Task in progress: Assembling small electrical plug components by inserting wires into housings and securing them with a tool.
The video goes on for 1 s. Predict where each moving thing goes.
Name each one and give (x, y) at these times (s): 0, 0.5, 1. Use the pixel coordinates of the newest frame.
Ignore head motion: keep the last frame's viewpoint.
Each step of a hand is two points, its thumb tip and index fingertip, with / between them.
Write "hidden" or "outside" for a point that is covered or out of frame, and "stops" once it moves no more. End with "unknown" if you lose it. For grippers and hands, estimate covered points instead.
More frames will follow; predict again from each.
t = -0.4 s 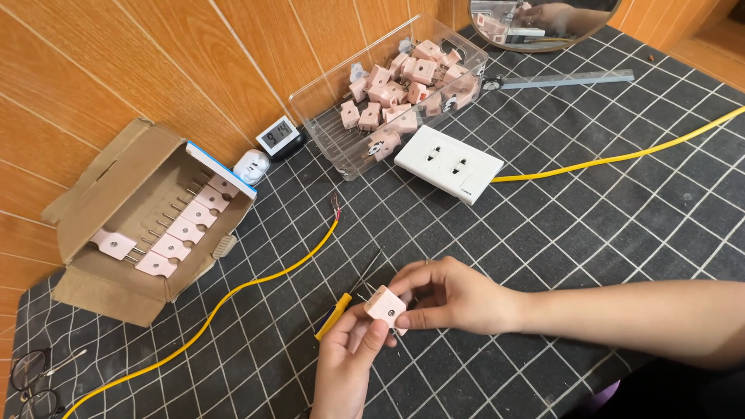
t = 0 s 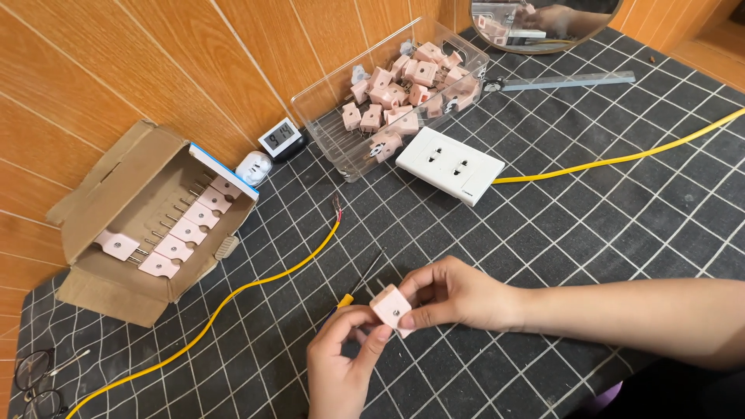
pink electrical plug: (391, 307) (417, 217) (413, 228)
yellow and blue screwdriver: (347, 300) (341, 293) (367, 319)
left hand: (384, 325)/(383, 317) (334, 311)/(341, 283) (368, 333)/(355, 311)
right hand: (404, 326)/(390, 310) (420, 233)/(421, 227) (418, 245)/(420, 236)

